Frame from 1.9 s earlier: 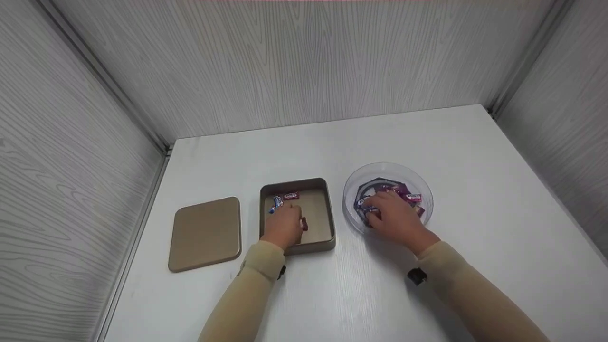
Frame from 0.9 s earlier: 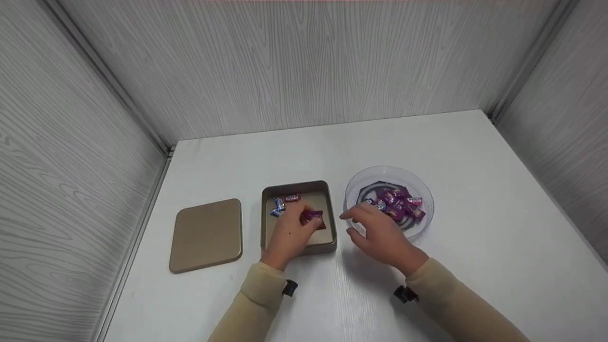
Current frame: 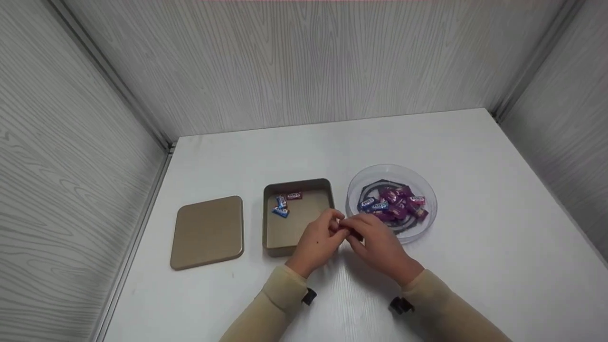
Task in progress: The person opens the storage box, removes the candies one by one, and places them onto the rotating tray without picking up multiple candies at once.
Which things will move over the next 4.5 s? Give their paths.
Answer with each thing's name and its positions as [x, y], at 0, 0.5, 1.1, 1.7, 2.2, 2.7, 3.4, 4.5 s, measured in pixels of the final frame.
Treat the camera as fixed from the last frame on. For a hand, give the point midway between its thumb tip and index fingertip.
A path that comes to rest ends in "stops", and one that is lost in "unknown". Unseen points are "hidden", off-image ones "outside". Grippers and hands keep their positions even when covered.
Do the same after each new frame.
purple wrapped candy: [340, 224] [373, 218] hidden hidden hidden hidden hidden hidden
blue wrapped candy: [281, 212] [281, 212] hidden hidden [299, 227] [314, 224] [348, 235] hidden
left hand: [341, 219] [327, 215] [296, 211] [290, 219] [292, 219] [309, 216] [337, 222] [303, 217]
right hand: [339, 225] [369, 212] [367, 211] [365, 213] [364, 217] [352, 220] [336, 230] [388, 218]

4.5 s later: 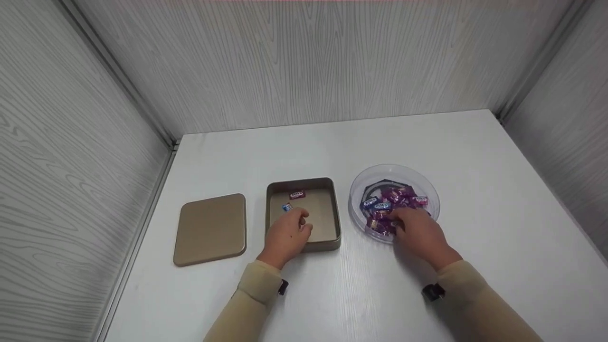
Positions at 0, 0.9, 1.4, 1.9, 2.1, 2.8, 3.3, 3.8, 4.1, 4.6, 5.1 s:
blue wrapped candy: [287, 208] hidden hidden [312, 218] [328, 225] [346, 238] [366, 224] hidden hidden hidden hidden
dark red wrapped candy: [296, 195] [296, 195] [296, 195] [296, 195] [296, 195] [296, 195] [296, 195] [296, 195] [296, 195] [297, 195] [307, 215]
left hand: [306, 216] [293, 212] [292, 211] [305, 211] [322, 217] [339, 226] [326, 213] [307, 207] [303, 204] [303, 204] [300, 210]
right hand: [390, 217] [373, 215] [369, 218] [360, 221] [349, 225] [340, 233] [367, 218] [377, 216] [374, 217] stops

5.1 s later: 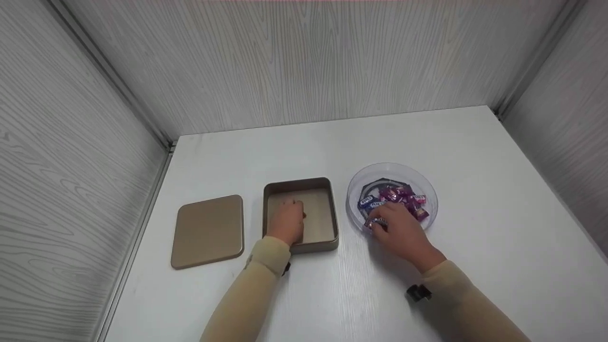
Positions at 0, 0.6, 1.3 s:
dark red wrapped candy: [304, 216] [310, 208] [339, 221]
left hand: [298, 210] [308, 204] [335, 215]
right hand: [368, 218] [358, 220] [340, 227]

